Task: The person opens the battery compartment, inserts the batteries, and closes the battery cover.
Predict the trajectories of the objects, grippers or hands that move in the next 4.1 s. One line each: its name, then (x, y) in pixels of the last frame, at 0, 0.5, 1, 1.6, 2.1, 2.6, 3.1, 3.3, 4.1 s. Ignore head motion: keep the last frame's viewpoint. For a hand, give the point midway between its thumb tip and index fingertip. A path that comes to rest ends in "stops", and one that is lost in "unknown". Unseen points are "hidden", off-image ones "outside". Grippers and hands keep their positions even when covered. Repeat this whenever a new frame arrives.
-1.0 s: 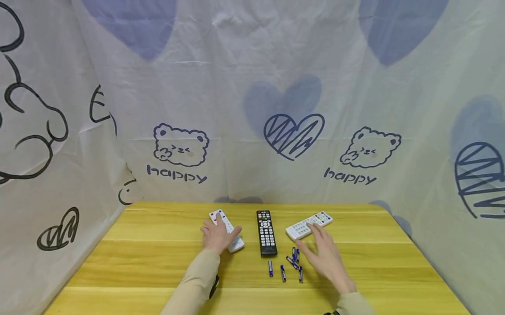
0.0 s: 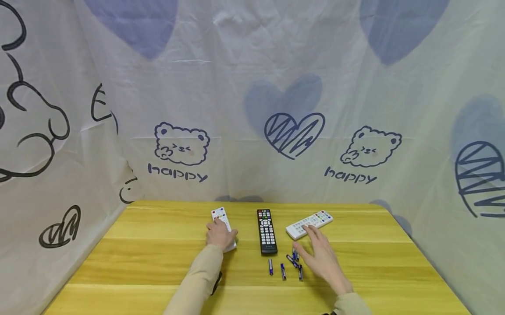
long white remote control: (226, 227) (226, 229) (226, 236) (231, 242) (237, 244) (245, 246) stops
white battery cover: hidden hidden hidden (236, 258) (244, 260) (250, 263) (250, 260) stops
left hand: (226, 222) (228, 223) (223, 223) (227, 228) (231, 229) (239, 230) (241, 230) stops
right hand: (295, 229) (294, 230) (292, 230) (288, 232) (273, 239) (253, 248) (246, 252) stops

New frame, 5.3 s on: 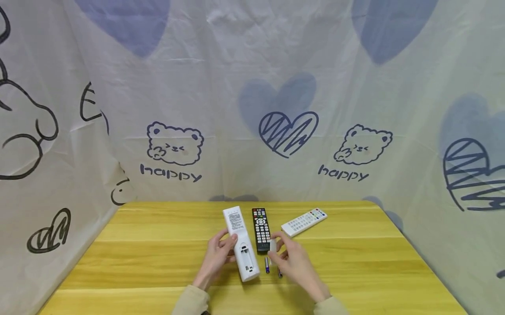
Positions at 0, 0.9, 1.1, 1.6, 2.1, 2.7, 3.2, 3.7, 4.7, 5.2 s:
white battery cover: (273, 248) (306, 243) (312, 248) (316, 257) (316, 258) stops
right hand: (267, 242) (298, 238) (304, 240) (309, 247) (309, 249) (308, 247) (284, 256) (273, 258) stops

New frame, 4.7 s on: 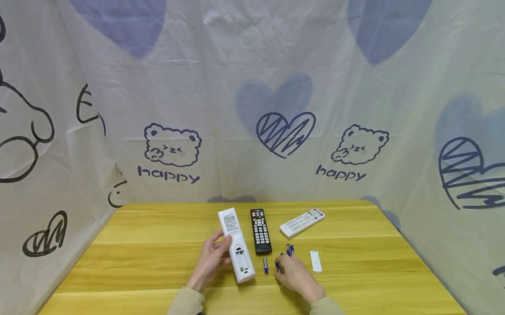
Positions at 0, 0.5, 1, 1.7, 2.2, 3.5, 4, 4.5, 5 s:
blue and silver battery: (278, 267) (278, 264) (272, 254) (259, 251) (251, 256) hidden hidden hidden hidden
left hand: (231, 229) (231, 229) (232, 230) (234, 230) (237, 232) (241, 232) (239, 230) stops
right hand: (272, 263) (273, 260) (268, 251) (255, 247) (248, 252) (245, 258) (244, 259) (247, 262) (247, 263)

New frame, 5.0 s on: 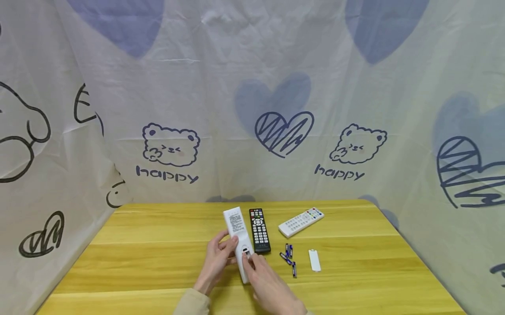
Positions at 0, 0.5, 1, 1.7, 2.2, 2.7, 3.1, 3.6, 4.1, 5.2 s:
blue and silver battery: (264, 265) (264, 265) (264, 265) (264, 265) (265, 265) (265, 267) (271, 269) (267, 263) (261, 249) (250, 258)
right hand: (246, 263) (245, 260) (249, 256) (262, 260) (261, 260) (262, 263) (265, 264) (264, 257) (261, 245) (251, 258)

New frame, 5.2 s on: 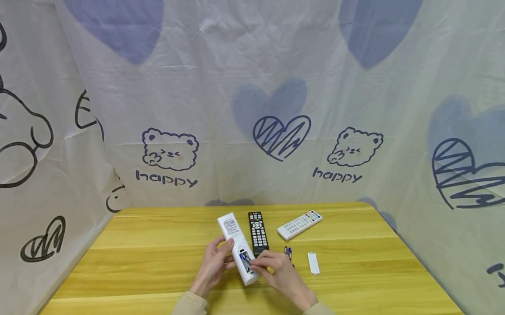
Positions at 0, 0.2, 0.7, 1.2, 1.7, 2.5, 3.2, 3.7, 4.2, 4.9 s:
right hand: (250, 261) (249, 261) (248, 261) (249, 261) (252, 260) (253, 261) (278, 246) (308, 245) (306, 246) (306, 249)

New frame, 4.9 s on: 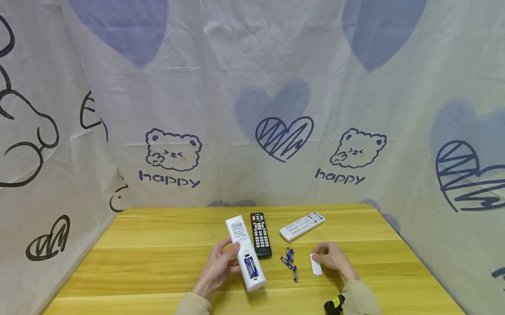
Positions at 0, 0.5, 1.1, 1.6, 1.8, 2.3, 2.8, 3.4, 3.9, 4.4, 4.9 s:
white battery cover: (316, 264) (313, 259) (294, 254) (263, 260) (257, 265) (254, 269) (254, 271) stops
right hand: (308, 250) (308, 244) (290, 236) (259, 241) (253, 245) (248, 250) (249, 251) stops

